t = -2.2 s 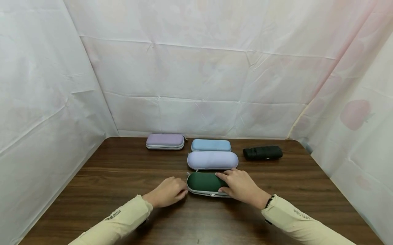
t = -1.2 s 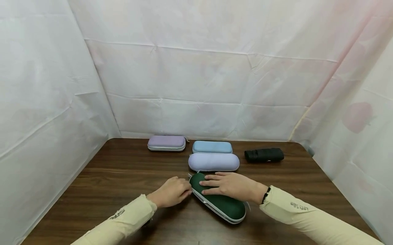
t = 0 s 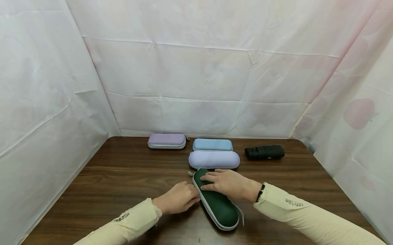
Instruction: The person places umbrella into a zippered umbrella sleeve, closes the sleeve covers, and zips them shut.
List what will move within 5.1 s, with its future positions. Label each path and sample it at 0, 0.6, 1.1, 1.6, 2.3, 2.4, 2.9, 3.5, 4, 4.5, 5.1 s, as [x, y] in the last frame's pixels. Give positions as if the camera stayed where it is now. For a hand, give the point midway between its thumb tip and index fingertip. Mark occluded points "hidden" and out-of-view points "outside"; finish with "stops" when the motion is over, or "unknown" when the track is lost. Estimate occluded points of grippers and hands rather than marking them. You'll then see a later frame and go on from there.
dark green zippered umbrella case: [215, 198] [215, 199] [212, 201] [213, 201] [214, 194] [214, 194] [215, 191] [216, 191] [217, 191] [218, 189] [215, 176]
left hand: [198, 203] [200, 209] [194, 207] [191, 205] [185, 201] [184, 200] [184, 204] [194, 210] [193, 200] [195, 189] [193, 176]
right hand: [212, 191] [208, 192] [215, 193] [222, 194] [224, 192] [223, 191] [223, 192] [223, 192] [227, 190] [236, 189] [231, 177]

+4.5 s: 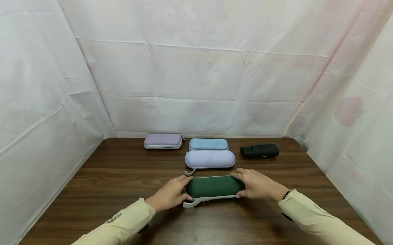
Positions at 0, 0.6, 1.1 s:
dark green zippered umbrella case: [214, 187] [211, 175] [211, 174]
left hand: [191, 188] [189, 175] [188, 174]
right hand: [232, 187] [227, 175] [226, 174]

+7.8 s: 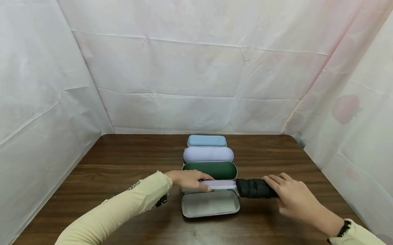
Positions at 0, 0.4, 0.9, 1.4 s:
black folded umbrella: hidden [249, 199] [220, 204] [212, 203]

